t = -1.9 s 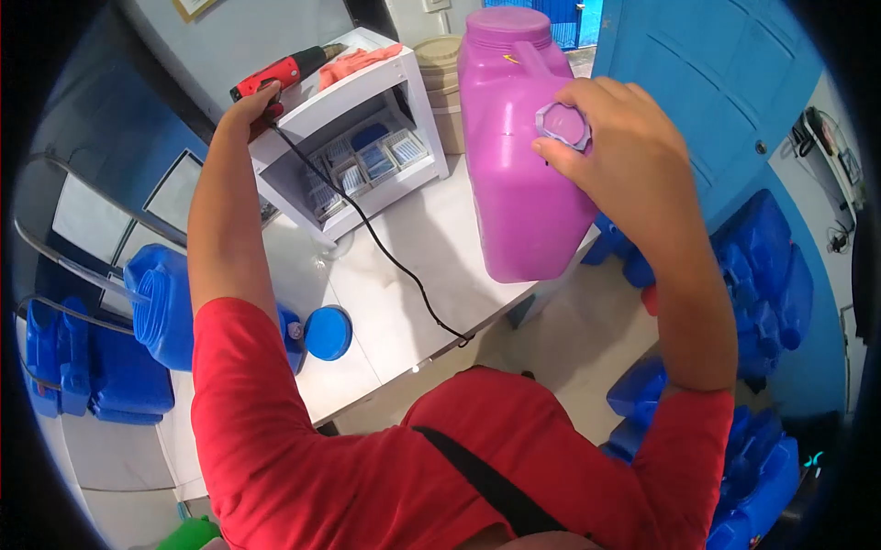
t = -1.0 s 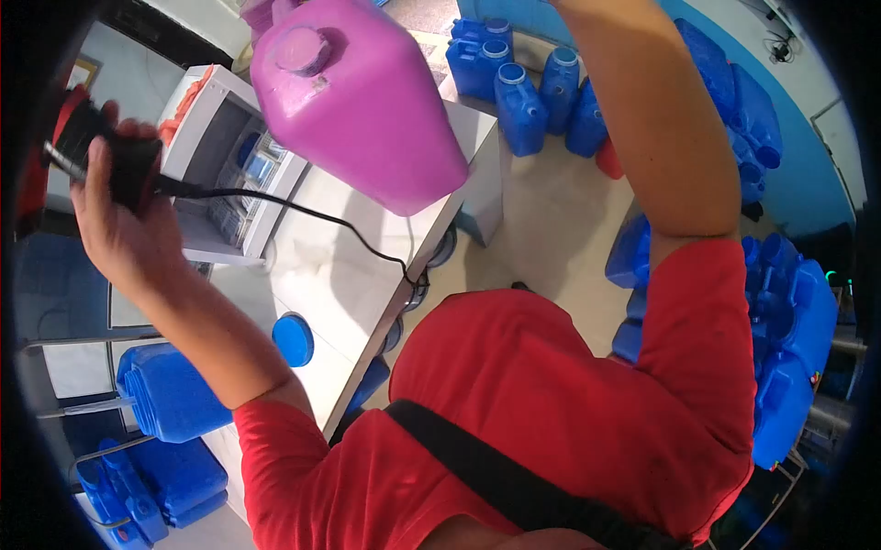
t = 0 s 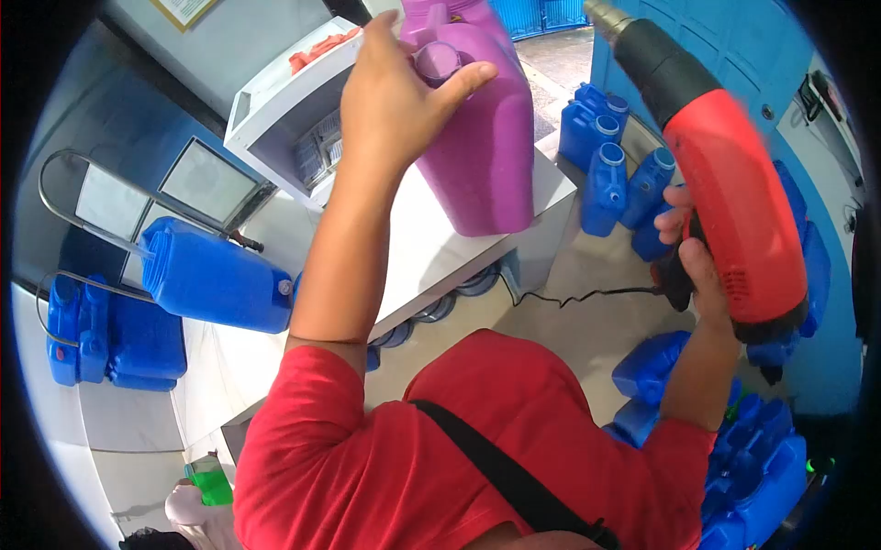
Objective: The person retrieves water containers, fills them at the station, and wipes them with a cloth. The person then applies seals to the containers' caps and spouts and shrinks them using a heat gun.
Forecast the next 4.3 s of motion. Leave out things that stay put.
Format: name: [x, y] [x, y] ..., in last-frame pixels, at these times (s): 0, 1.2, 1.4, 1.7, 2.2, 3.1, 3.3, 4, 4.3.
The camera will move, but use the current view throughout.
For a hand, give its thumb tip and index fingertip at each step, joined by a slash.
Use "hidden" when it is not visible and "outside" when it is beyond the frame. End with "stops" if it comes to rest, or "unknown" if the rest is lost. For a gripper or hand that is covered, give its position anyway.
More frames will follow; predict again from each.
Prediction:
pink water container: [479, 131] [479, 131] [479, 131] [479, 131] [479, 131] [470, 98] [476, 93] [471, 101] [441, 85]
red and black heat gun: [723, 192] [651, 207] [646, 200] [672, 184] [679, 183] [739, 223] [744, 233] [694, 249] [457, 169]
clear printed cap seal band: [436, 62] [436, 62] [436, 62] [452, 57] [452, 65] [355, 82] hidden hidden hidden
left hand: [482, 72]/[392, 19] [390, 78]/outside [387, 67]/outside [452, 84]/[420, 56] [445, 88]/[438, 44] [437, 27]/[439, 19] [430, 15]/[440, 1] [401, 11]/outside [343, 206]/[339, 186]
right hand: [688, 241]/[691, 178] [624, 265]/[624, 217] [639, 258]/[618, 209] [665, 244]/[650, 202] [674, 242]/[656, 195] [744, 274]/[717, 233] [747, 277]/[725, 241] [693, 300]/[658, 267] [444, 255]/[422, 204]

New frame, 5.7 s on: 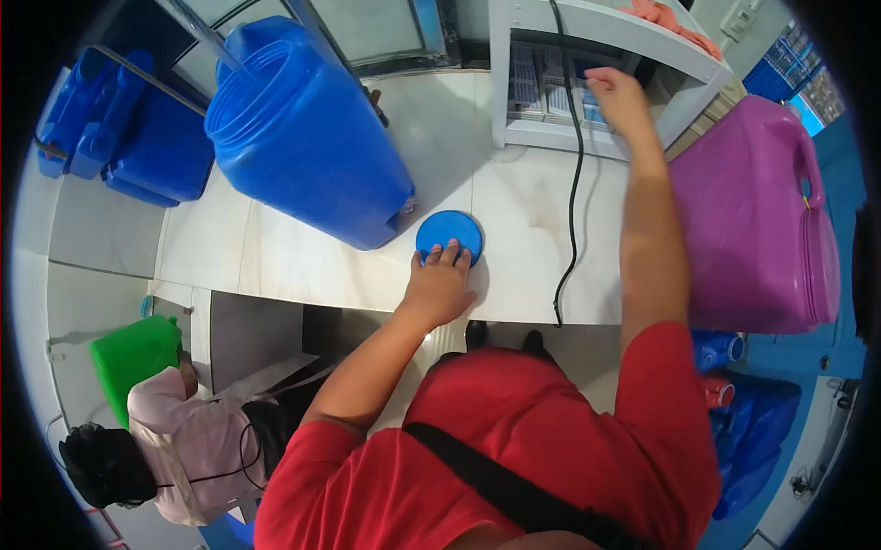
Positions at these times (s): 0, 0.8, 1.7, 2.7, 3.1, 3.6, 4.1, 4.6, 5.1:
pink water container: [750, 220] [750, 220] [750, 220] [750, 220] [750, 220] [750, 220] [750, 220] [720, 237] [693, 243]
red and black heat gun: hidden outside hidden outside outside [781, 231] [807, 407] [765, 346] [704, 400]
white and blue printed shrink seal: hidden [617, 131] [588, 251] [470, 244] [491, 262] [556, 235] [739, 314] [734, 288] [704, 370]
left hand: [470, 296]/[464, 251] [504, 259]/[486, 220] [527, 234]/[524, 209] [430, 244]/[429, 233] [437, 248]/[436, 239] [500, 223]/[502, 211] [680, 271]/[686, 246] [667, 227]/[678, 215] [656, 325]/[648, 319]
right hand: [587, 81]/[586, 76] [622, 145]/[612, 136] [554, 215]/[550, 214] outside outside [684, 262]/[728, 198] [776, 396]/[803, 371] [730, 350]/[757, 322] [675, 413]/[684, 401]

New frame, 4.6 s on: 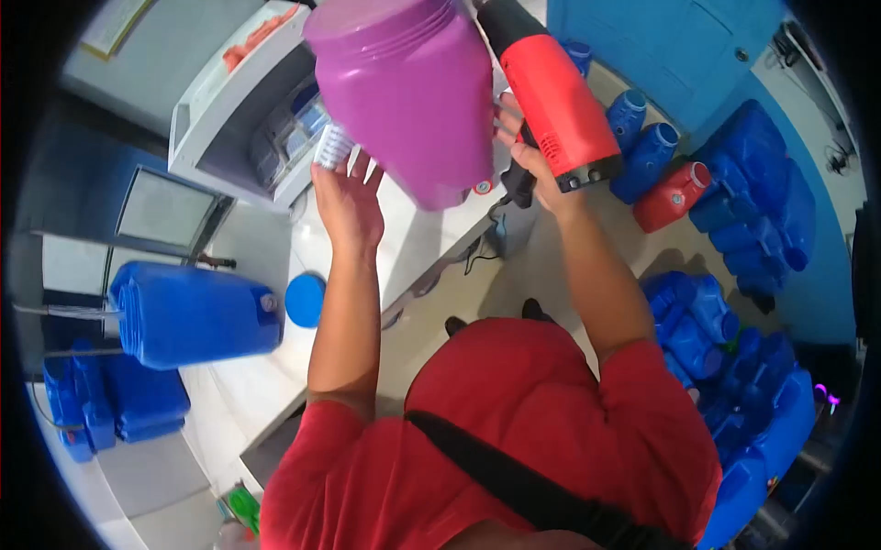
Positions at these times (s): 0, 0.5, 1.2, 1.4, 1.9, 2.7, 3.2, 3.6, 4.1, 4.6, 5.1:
pink water container: [410, 96] [411, 124] [411, 124] [411, 124] [411, 124] [411, 124] [411, 124] [411, 124] [411, 124] [411, 124] [453, 59]
red and black heat gun: [551, 99] [619, 204] [619, 228] [618, 226] [597, 217] [597, 217] [574, 245] [223, 186] [174, 99] [184, 99] [184, 99]
white and blue printed shrink seal: [332, 146] [495, 196] [512, 184] [512, 182] [510, 182] [509, 183] [472, 194] hidden hidden hidden hidden
left hand: [314, 166]/[338, 140] [479, 204]/[470, 207] [489, 202]/[469, 189] [494, 205]/[469, 187] [491, 209]/[467, 187] [497, 208]/[471, 195] [395, 308]/[384, 299] [351, 324]/[340, 316] [240, 407]/[232, 371] unknown
right hand: [517, 149]/[522, 95] [601, 245]/[595, 227] [621, 268]/[619, 254] [621, 265]/[620, 254] [603, 260]/[596, 244] [605, 251]/[591, 237] [581, 288]/[547, 275] [241, 247]/[255, 238] [174, 110]/[187, 94] unknown

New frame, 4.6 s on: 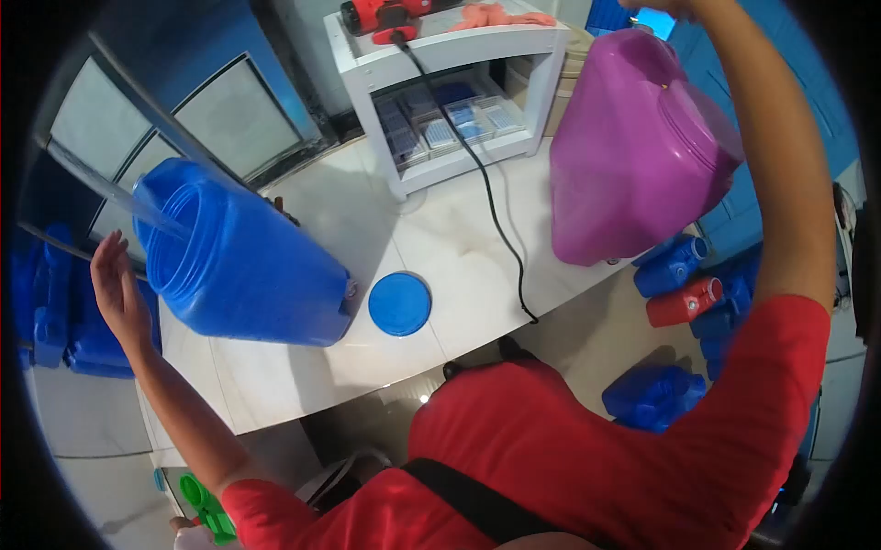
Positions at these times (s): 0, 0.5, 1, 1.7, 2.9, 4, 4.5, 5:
pink water container: [636, 148] [644, 149] [643, 135] [618, 153] stops
salmon-pink cloth: [498, 18] [498, 18] [498, 18] [466, 19] [323, 312] [243, 199] [288, 235] [326, 264]
round blue lid: [399, 302] [399, 302] [452, 290] stops

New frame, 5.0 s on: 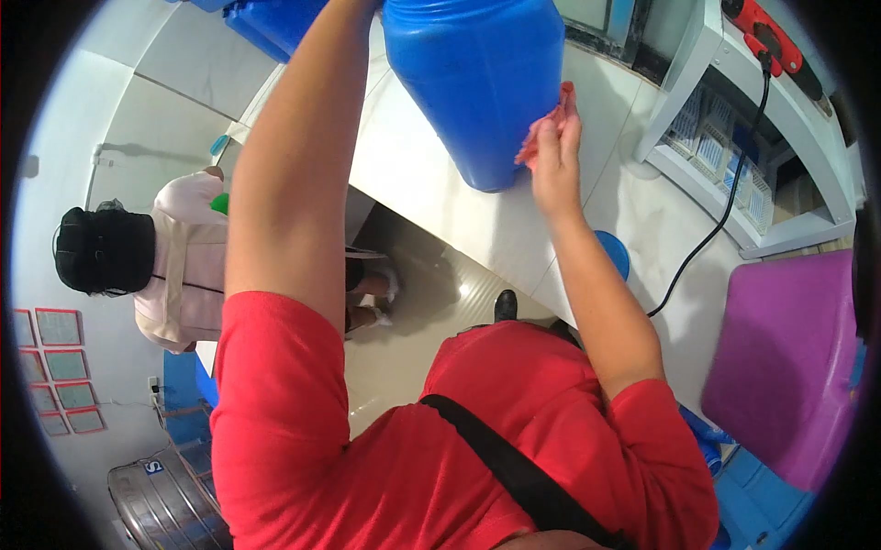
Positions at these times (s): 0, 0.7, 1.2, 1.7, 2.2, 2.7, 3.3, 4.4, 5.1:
salmon-pink cloth: [546, 131] [439, 130] [368, 2] [386, 60] [427, 124] [378, 1] [398, 89] [602, 202] [588, 158]
left hand: outside [493, 177]/[424, 117] [375, 24]/[386, 11] [374, 51]/[394, 33] [419, 114]/[430, 107] [379, 10]/outside [380, 82]/[399, 47] [511, 219]/[460, 167] [520, 143]/[397, 99]
right hand: [536, 122]/[571, 86] [503, 188]/[490, 127] [573, 141]/[566, 122] [559, 58]/[560, 48] [535, 34]/[537, 23] [570, 51]/[561, 44] [579, 67]/[557, 56] [592, 211]/[599, 185] [599, 150]/[585, 141]

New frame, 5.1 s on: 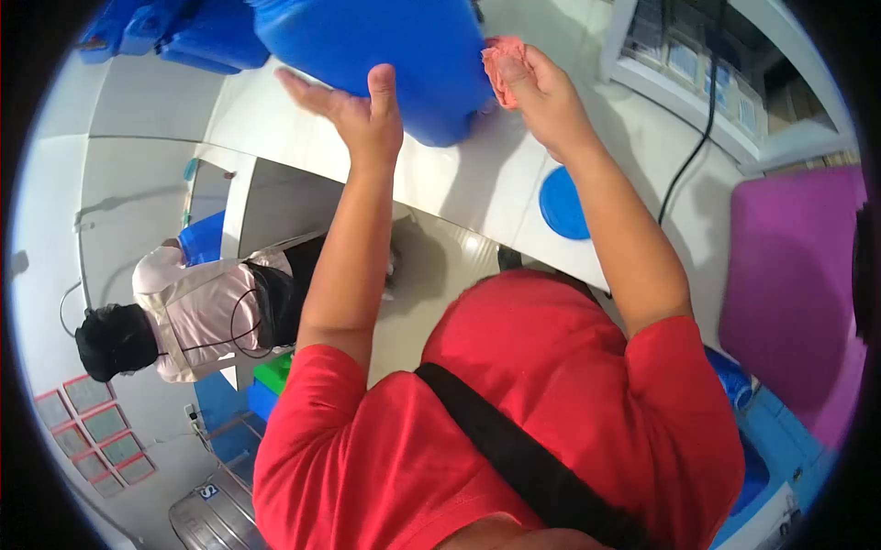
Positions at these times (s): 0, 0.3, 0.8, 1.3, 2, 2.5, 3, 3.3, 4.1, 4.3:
salmon-pink cloth: [502, 69] [621, 164] [609, 179] [633, 240] [693, 230] [607, 145] [553, 158] outside [394, 248] [371, 181]
round blue lid: [564, 203] [585, 214] [590, 210] [584, 180] [602, 299] [596, 314] stops
left hand: [408, 72]/[291, 75] [576, 260]/[568, 176] [586, 177]/[617, 163] [537, 170]/[624, 137] [608, 340]/[615, 256] [519, 252]/[457, 216] [434, 211]/[293, 134] [436, 223]/[296, 147] [424, 335]/[307, 223] [306, 154]/[284, 96]
right hand: [508, 55]/[498, 55] [630, 157]/[621, 147] [613, 188]/[607, 161] [620, 267]/[634, 223] [739, 224]/[707, 188] [610, 155]/[599, 92] [577, 105]/[547, 59] outside [437, 374]/[397, 282] [589, 34]/[580, 3]

